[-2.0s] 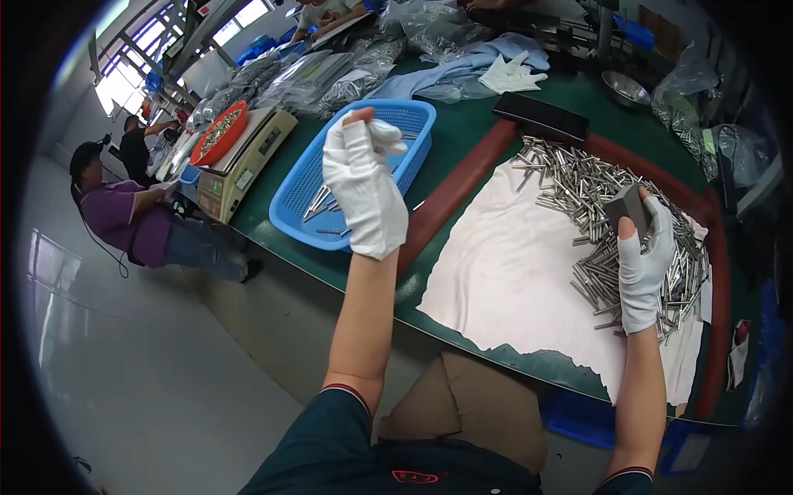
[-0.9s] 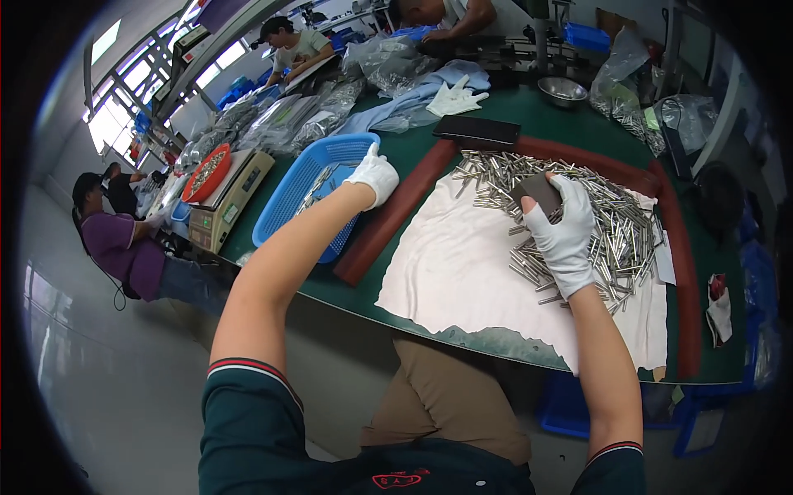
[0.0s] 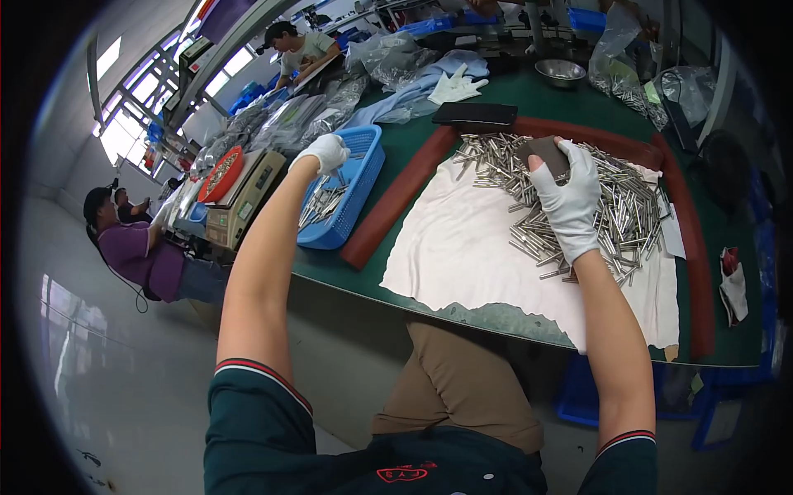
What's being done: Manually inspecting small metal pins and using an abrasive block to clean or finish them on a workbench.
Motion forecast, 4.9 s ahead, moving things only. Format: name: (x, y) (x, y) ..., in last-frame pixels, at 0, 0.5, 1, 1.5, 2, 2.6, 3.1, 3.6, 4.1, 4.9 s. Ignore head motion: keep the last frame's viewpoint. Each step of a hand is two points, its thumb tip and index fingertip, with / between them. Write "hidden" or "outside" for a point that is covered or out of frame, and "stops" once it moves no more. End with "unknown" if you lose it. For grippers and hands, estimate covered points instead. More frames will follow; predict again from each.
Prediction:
dark gray abrasive block: (544, 158) (585, 132) (600, 132) (591, 134) (589, 134) (550, 159) (510, 182) (495, 194) (516, 189) (513, 183)
small silver metal pin: hidden hidden hidden hidden hidden (471, 164) (429, 152) hidden hidden hidden
left hand: (344, 157)/(339, 160) (366, 166)/(356, 176) (446, 145)/(442, 139) (518, 188)/(524, 170) (509, 176)/(522, 157) (472, 178)/(470, 145) (435, 159)/(422, 139) (410, 155)/(408, 132) (415, 153)/(410, 132) (428, 154)/(401, 131)
right hand: (524, 160)/(553, 142) (580, 132)/(593, 134) (597, 132)/(608, 136) (585, 131)/(599, 136) (582, 132)/(597, 136) (530, 166)/(558, 144) (497, 200)/(513, 153) (482, 212)/(497, 162) (489, 195)/(515, 150) (491, 192)/(513, 147)

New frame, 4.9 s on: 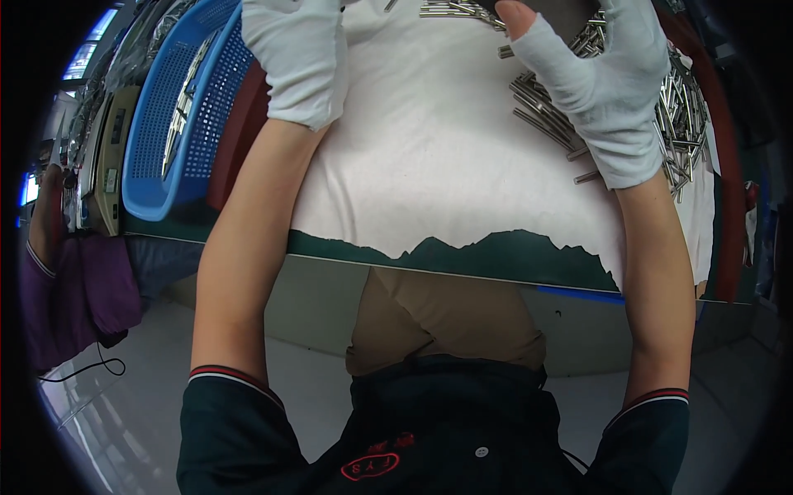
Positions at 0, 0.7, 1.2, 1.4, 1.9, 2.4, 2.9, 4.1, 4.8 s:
dark gray abrasive block: (555, 15) (507, 10) (535, 20) (533, 23) (519, 30) (516, 34) (522, 42) (529, 33) (508, 30)
small silver metal pin: hidden outside (442, 22) (454, 24) (463, 22) (475, 23) (480, 23) (479, 35) (462, 10)
left hand: outside (390, 7)/outside (450, 56)/outside (455, 59)/outside (466, 64)/outside (463, 64)/outside (458, 58)/outside (482, 70)/(474, 17) (476, 60)/outside
right hand: (497, 25)/outside (466, 57)/outside (491, 56)/outside (491, 65)/outside (484, 67)/outside (490, 73)/(524, 6) (487, 84)/(526, 4) (501, 39)/(536, 14) (464, 79)/outside

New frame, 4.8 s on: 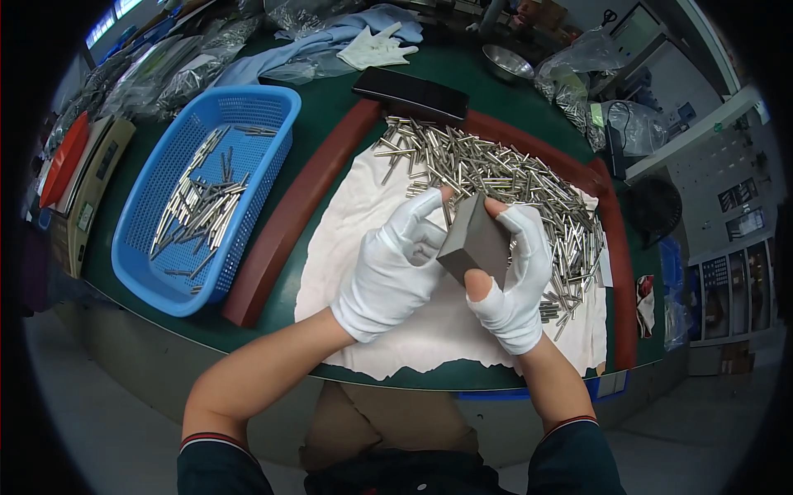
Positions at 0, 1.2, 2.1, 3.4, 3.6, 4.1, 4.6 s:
dark gray abrasive block: (475, 241) (476, 248) (503, 206) (507, 209) (516, 207) (497, 217) (494, 215)
small silver metal pin: (446, 214) hidden (439, 210) (442, 215) (443, 219) (442, 241) (442, 227)
left hand: (446, 251)/(445, 185) (434, 263)/(449, 211) (448, 244)/(429, 185) (441, 248)/(437, 185) (436, 251)/(438, 191) (422, 263)/(443, 221) (424, 235)/(429, 233)
right hand: (445, 276)/(489, 209) (448, 292)/(489, 211) (492, 216)/(512, 187) (486, 220)/(513, 190) (536, 205)/(512, 182) (546, 210)/(496, 191) (541, 209)/(492, 191)

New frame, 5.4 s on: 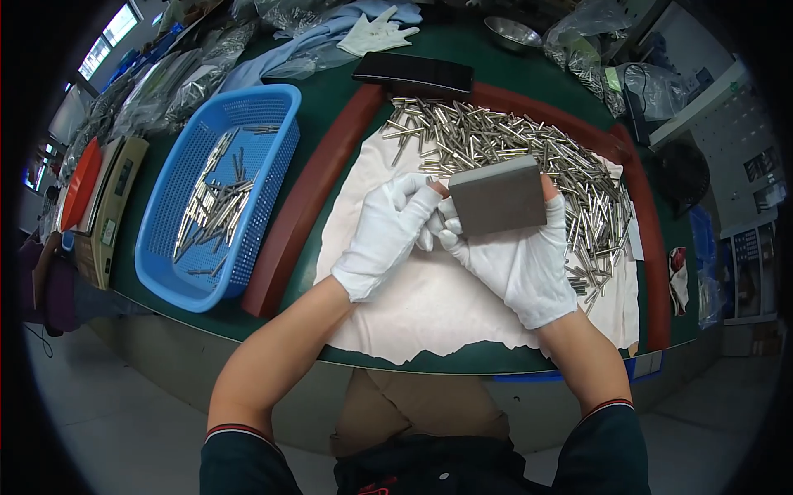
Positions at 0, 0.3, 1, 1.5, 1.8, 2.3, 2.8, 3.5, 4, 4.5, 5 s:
dark gray abrasive block: (498, 198) (514, 191) (476, 204) (502, 193) (496, 193) (483, 202) (483, 208) (501, 189) (485, 198) (479, 210) (505, 187)
small silver metal pin: (431, 183) (429, 198) (446, 184) (461, 192) (457, 191) (453, 188) (460, 192) (457, 191) (456, 191) (454, 192) (446, 185)
left hand: (432, 183)/(439, 203) (429, 188)/(431, 177) (440, 228)/(442, 154) (461, 229)/(454, 161) (463, 227)/(456, 166) (456, 223)/(453, 164) (454, 222)/(462, 159) unknown
right hand: (545, 173)/(472, 173) (565, 169)/(480, 164) (452, 243)/(487, 171) (488, 211)/(510, 167) (480, 203)/(499, 173) (475, 206)/(490, 180) (466, 225)/(489, 181) (488, 196)/(504, 173) (464, 217)/(488, 177) (458, 227)/(488, 180) (485, 198)/(509, 169)

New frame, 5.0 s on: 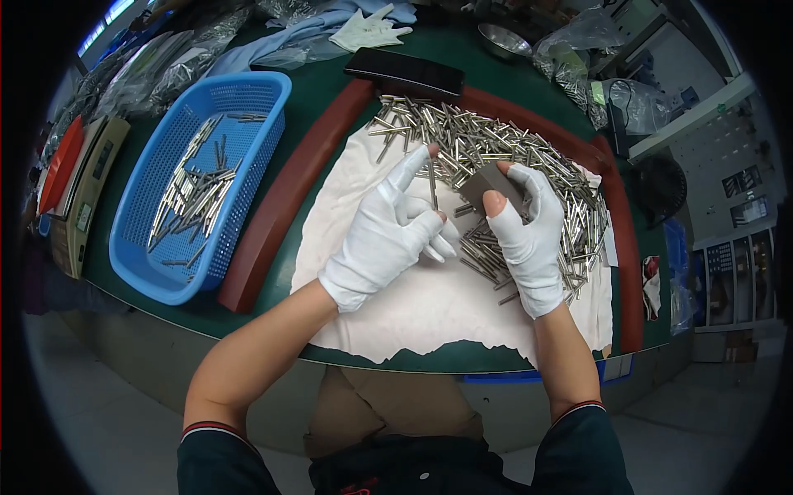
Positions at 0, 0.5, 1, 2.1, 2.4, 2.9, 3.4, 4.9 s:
dark gray abrasive block: (491, 189) (477, 196) (475, 202) (464, 211) (480, 193) (460, 204) (454, 210) (461, 206)
left hand: (434, 219)/(428, 158) (435, 220)/(428, 165) (433, 225)/(438, 164) (437, 218)/(445, 157) (437, 221)/(433, 166) (439, 221)/(434, 168) (425, 223)/(434, 159) (440, 225)/(430, 169)
right hand: (471, 200)/(495, 173) (461, 203)/(483, 175) (457, 212)/(480, 177) (451, 221)/(475, 182) (465, 198)/(488, 176) (443, 214)/(466, 182) (435, 225)/(467, 179) (449, 211)/(471, 177)

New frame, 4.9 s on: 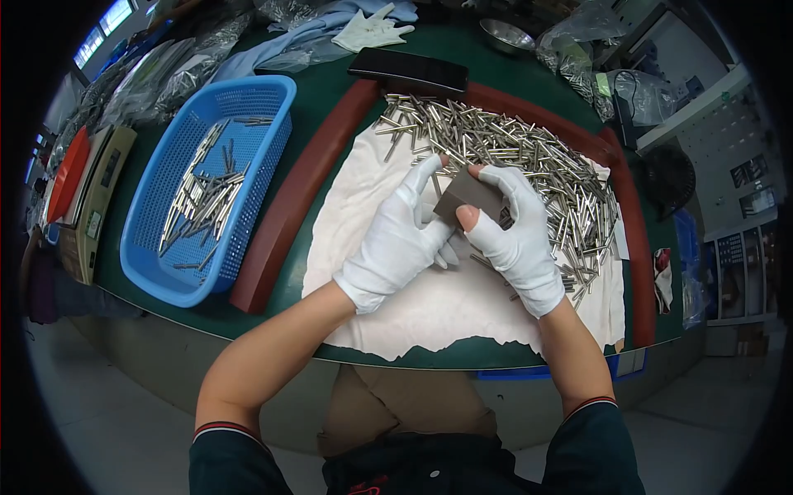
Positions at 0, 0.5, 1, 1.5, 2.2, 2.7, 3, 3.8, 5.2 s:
dark gray abrasive block: (468, 202) (511, 178) (529, 167) (538, 161) (560, 149) (570, 148) (571, 146) (541, 162) (494, 207)
left hand: (448, 222)/(437, 167) (452, 221)/(442, 164) (424, 205)/(430, 180) (393, 213)/(399, 203) (331, 172)/(329, 168) (474, 200)/(475, 189) (491, 186)/(482, 166) (466, 197)/(452, 146) (447, 209)/(469, 157)
right hand: (457, 208)/(477, 173) (494, 184)/(520, 157) (499, 182)/(551, 141) (507, 175)/(555, 139) (530, 153)/(575, 136) (542, 149)/(588, 135) (547, 146)/(591, 134) (515, 171)/(559, 145) (476, 246)/(502, 172)

